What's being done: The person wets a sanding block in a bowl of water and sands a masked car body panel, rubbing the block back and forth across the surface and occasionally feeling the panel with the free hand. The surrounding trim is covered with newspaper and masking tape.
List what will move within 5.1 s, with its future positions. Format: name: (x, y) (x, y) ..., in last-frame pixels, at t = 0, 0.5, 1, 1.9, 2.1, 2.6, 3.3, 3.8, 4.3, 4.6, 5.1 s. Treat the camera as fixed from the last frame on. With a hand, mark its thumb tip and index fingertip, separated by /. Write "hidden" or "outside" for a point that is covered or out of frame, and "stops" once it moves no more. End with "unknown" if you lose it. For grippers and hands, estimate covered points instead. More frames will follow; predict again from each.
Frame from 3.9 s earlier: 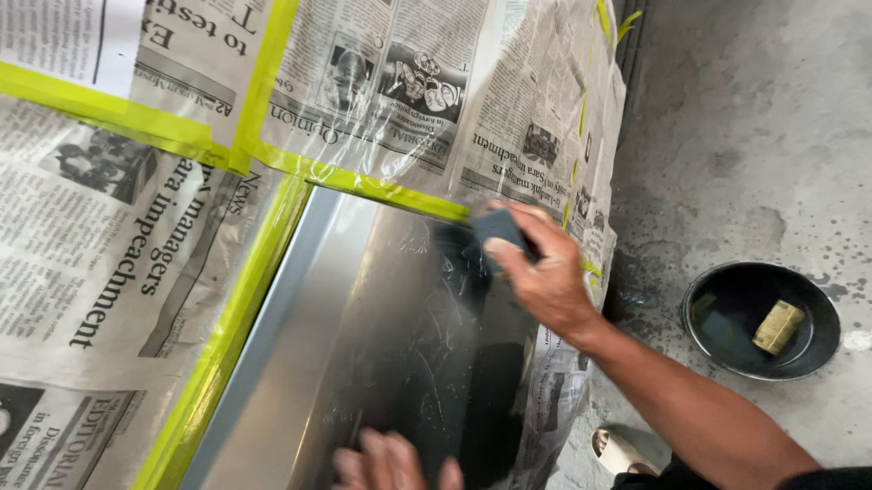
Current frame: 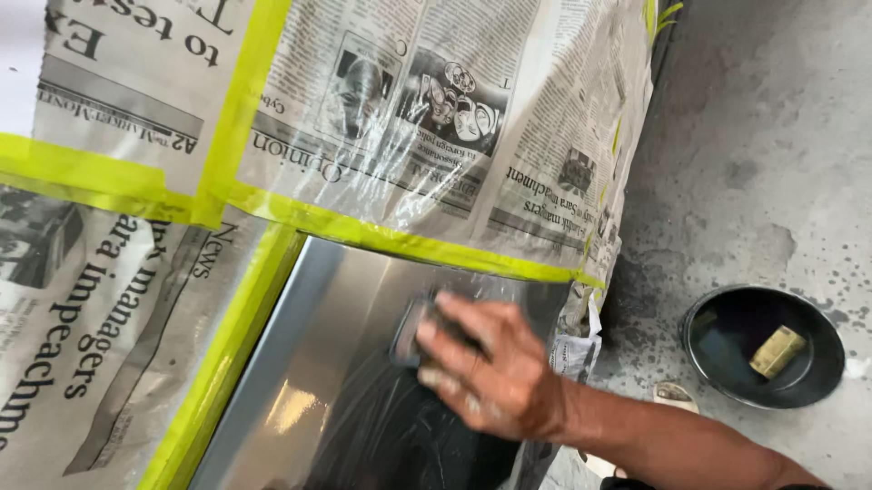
sanding block wrapped in gray sandpaper: (433, 331) (441, 292) (432, 325) (646, 296) (618, 300) (426, 382) (377, 412) (383, 434) (376, 464) (376, 481) (373, 415)
right hand: (428, 363)/(426, 315) (434, 338)/(439, 295) (421, 351)/(423, 306) (642, 299)/(640, 250) (611, 301)/(606, 258) (428, 419)/(424, 377) (375, 453)/(364, 417) (377, 465)/(368, 430) outside/(360, 460) outside/(357, 463) (381, 464)/(371, 431)

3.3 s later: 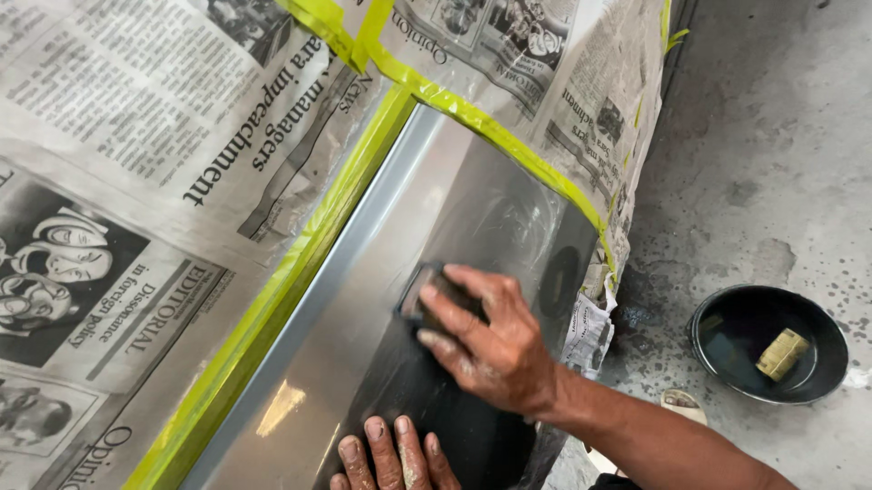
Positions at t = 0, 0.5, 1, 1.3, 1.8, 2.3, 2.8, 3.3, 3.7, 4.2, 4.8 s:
sanding block wrapped in gray sandpaper: (436, 302) (440, 320) (433, 347) (432, 361) (431, 306) (471, 281) (434, 329) (484, 284) (613, 284) (611, 272) (687, 265)
left hand: (428, 437)/(399, 420) (430, 440)/(402, 422) (433, 440)/(409, 433) (439, 437)/(426, 439) (423, 435)/(400, 427) (434, 447)/(407, 434) (426, 443)/(399, 430) (447, 412)/(362, 408) (543, 227)/(470, 163) (495, 298)/(421, 256) (585, 204)/(523, 129)
right hand: (428, 346)/(429, 298) (430, 355)/(431, 307) (423, 379)/(423, 333) (423, 381)/(421, 335) (433, 356)/(433, 311) (468, 315)/(477, 273) (434, 370)/(434, 328) (479, 316)/(488, 268) (604, 295)/(613, 250) (610, 284)/(608, 244) (678, 270)/(679, 232)

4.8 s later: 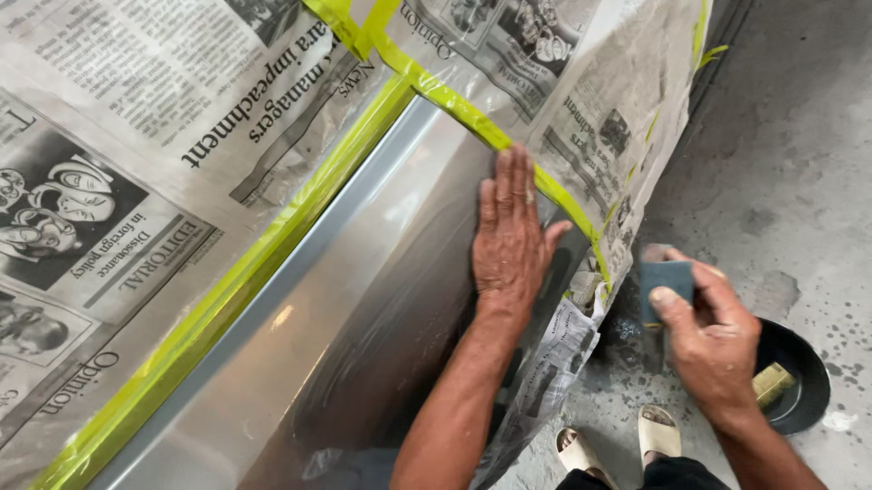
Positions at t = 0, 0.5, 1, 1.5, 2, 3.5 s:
sanding block wrapped in gray sandpaper: (666, 287) (597, 294) (437, 299) (412, 309) (411, 315) (427, 281)
left hand: (579, 213)/(527, 132) (478, 314)/(417, 263) (411, 398)/(360, 365) (398, 410)/(371, 374) (400, 413)/(373, 378) (399, 418)/(370, 385)
right hand: (657, 291)/(665, 254) (589, 302)/(598, 261) (432, 328)/(443, 285) (408, 338)/(412, 301) (397, 334)/(405, 289) (418, 312)/(428, 272)

